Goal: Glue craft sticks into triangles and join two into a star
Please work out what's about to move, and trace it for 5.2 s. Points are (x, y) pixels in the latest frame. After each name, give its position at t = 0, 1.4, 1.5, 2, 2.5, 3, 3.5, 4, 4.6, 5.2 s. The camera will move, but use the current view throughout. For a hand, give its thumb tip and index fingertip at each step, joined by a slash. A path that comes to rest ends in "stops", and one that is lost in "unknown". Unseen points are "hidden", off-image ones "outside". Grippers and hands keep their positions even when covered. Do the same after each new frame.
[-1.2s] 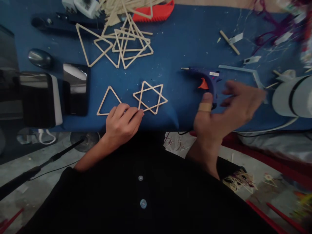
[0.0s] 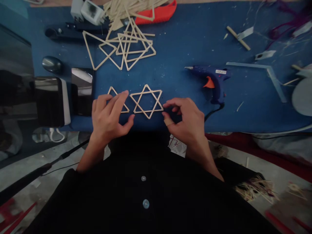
craft stick triangle: (114, 104) (152, 99) (150, 100) stops
left hand: (131, 115)/(129, 91) (138, 113)/(139, 115) (135, 112)/(136, 115) (134, 112)/(138, 115) (134, 112)/(137, 115) (134, 113)/(137, 114) (145, 117)/(140, 100) (145, 117)/(143, 97) (144, 115)/(141, 97) (133, 112)/(138, 113)
right hand: (166, 112)/(166, 105) (167, 110)/(163, 112) (165, 110)/(161, 112) (163, 111)/(159, 112) (163, 111)/(159, 112) (162, 110)/(160, 111) (159, 113)/(158, 101) (158, 110)/(154, 96) (166, 108)/(157, 95) (164, 110)/(160, 110)

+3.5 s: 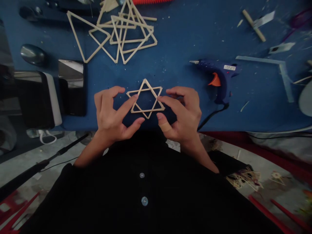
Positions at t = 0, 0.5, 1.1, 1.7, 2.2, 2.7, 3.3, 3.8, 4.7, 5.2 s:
six-pointed craft stick star: (145, 99) (145, 99) (145, 99) (145, 100) (146, 99) (139, 104) (136, 107) stops
craft stick triangle: (147, 101) (147, 100) (147, 100) (147, 101) (146, 101) (139, 105) (136, 107) stops
left hand: (143, 118)/(137, 100) (143, 118)/(141, 96) (142, 115)/(139, 96) (130, 112)/(135, 114) (127, 110)/(134, 110) (142, 128)/(126, 116) (141, 126)/(124, 98) (140, 126)/(123, 96) (141, 127)/(126, 95) (139, 126)/(127, 97)
right hand: (158, 114)/(158, 101) (158, 110)/(154, 95) (166, 108)/(156, 93) (163, 110)/(159, 110) (160, 113)/(158, 113) (158, 116)/(157, 112) (151, 115)/(148, 97) (156, 112)/(148, 98) (155, 114)/(149, 92) (155, 113)/(147, 95)

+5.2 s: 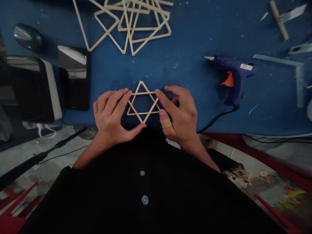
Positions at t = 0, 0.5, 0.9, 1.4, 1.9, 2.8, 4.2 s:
six-pointed craft stick star: (142, 103) (143, 103) (143, 103) (143, 103) (143, 103) (144, 105) (149, 101)
left hand: (144, 123)/(133, 92) (144, 122)/(134, 94) (144, 121)/(134, 94) (144, 122)/(134, 94) (145, 122)/(134, 93) (127, 103)/(134, 102) (127, 106)/(131, 107)
right hand: (161, 111)/(155, 91) (161, 110)/(155, 91) (155, 107)/(154, 91) (154, 106)/(153, 92) (153, 106)/(152, 93) (163, 94)/(154, 93) (170, 101)/(165, 100)

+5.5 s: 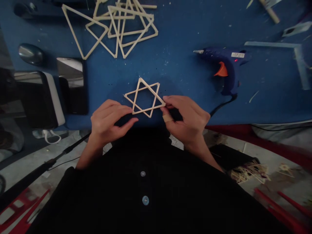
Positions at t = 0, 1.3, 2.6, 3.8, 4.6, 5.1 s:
left hand: (136, 115)/(137, 112) (135, 91)/(144, 79) (133, 111)/(139, 102) (145, 113)/(141, 83) (145, 113)/(147, 82) (146, 112)/(146, 79)
right hand: (165, 109)/(159, 101) (162, 106)/(158, 101) (162, 108)/(157, 101) (147, 116)/(150, 91) (149, 111)/(150, 92) (149, 108)/(150, 92)

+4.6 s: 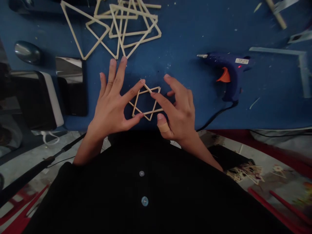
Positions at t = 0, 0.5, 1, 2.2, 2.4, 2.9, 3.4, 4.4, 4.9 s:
six-pointed craft stick star: (146, 101) (146, 101) (146, 101) (146, 101) (146, 101) (146, 101) (146, 100) (137, 96) (138, 95)
craft stick triangle: (147, 101) (147, 101) (147, 101) (147, 101) (147, 101) (147, 101) (147, 99) (137, 95) (138, 94)
craft stick triangle: (131, 27) (131, 27) (131, 27) (131, 27) (131, 27) (131, 27) (131, 27) (131, 27) (129, 20)
left hand: (145, 116)/(148, 85) (146, 116)/(147, 82) (145, 116)/(147, 81) (139, 106)/(147, 82) (141, 107)/(148, 83) (125, 107)/(129, 75) (124, 104)/(130, 99) (116, 108)/(122, 109) (110, 111)/(115, 109)
right hand: (150, 115)/(151, 95) (149, 111)/(151, 95) (148, 111)/(150, 96) (155, 108)/(150, 92) (154, 109)/(150, 93) (167, 116)/(171, 103) (157, 115)/(157, 116) (159, 83)/(154, 84) (144, 39)/(145, 40)

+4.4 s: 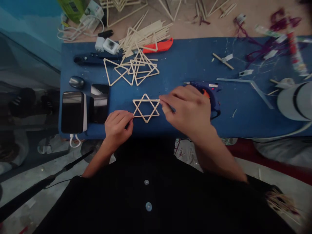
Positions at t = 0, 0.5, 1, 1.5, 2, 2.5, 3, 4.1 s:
craft stick triangle: (141, 70) (143, 65) (146, 109) (148, 107) stops
left hand: (130, 116)/(135, 117) (127, 118)/(131, 116) (133, 118)/(135, 116) (135, 117)/(139, 116) (134, 116)/(138, 116) (134, 116)/(136, 112) stops
right hand: (163, 97)/(159, 99) (151, 74)/(152, 75) (152, 116)/(147, 114) (159, 116)/(158, 111) (159, 116)/(157, 111) (160, 117)/(158, 112) (160, 117)/(158, 113) (157, 116)/(156, 110)

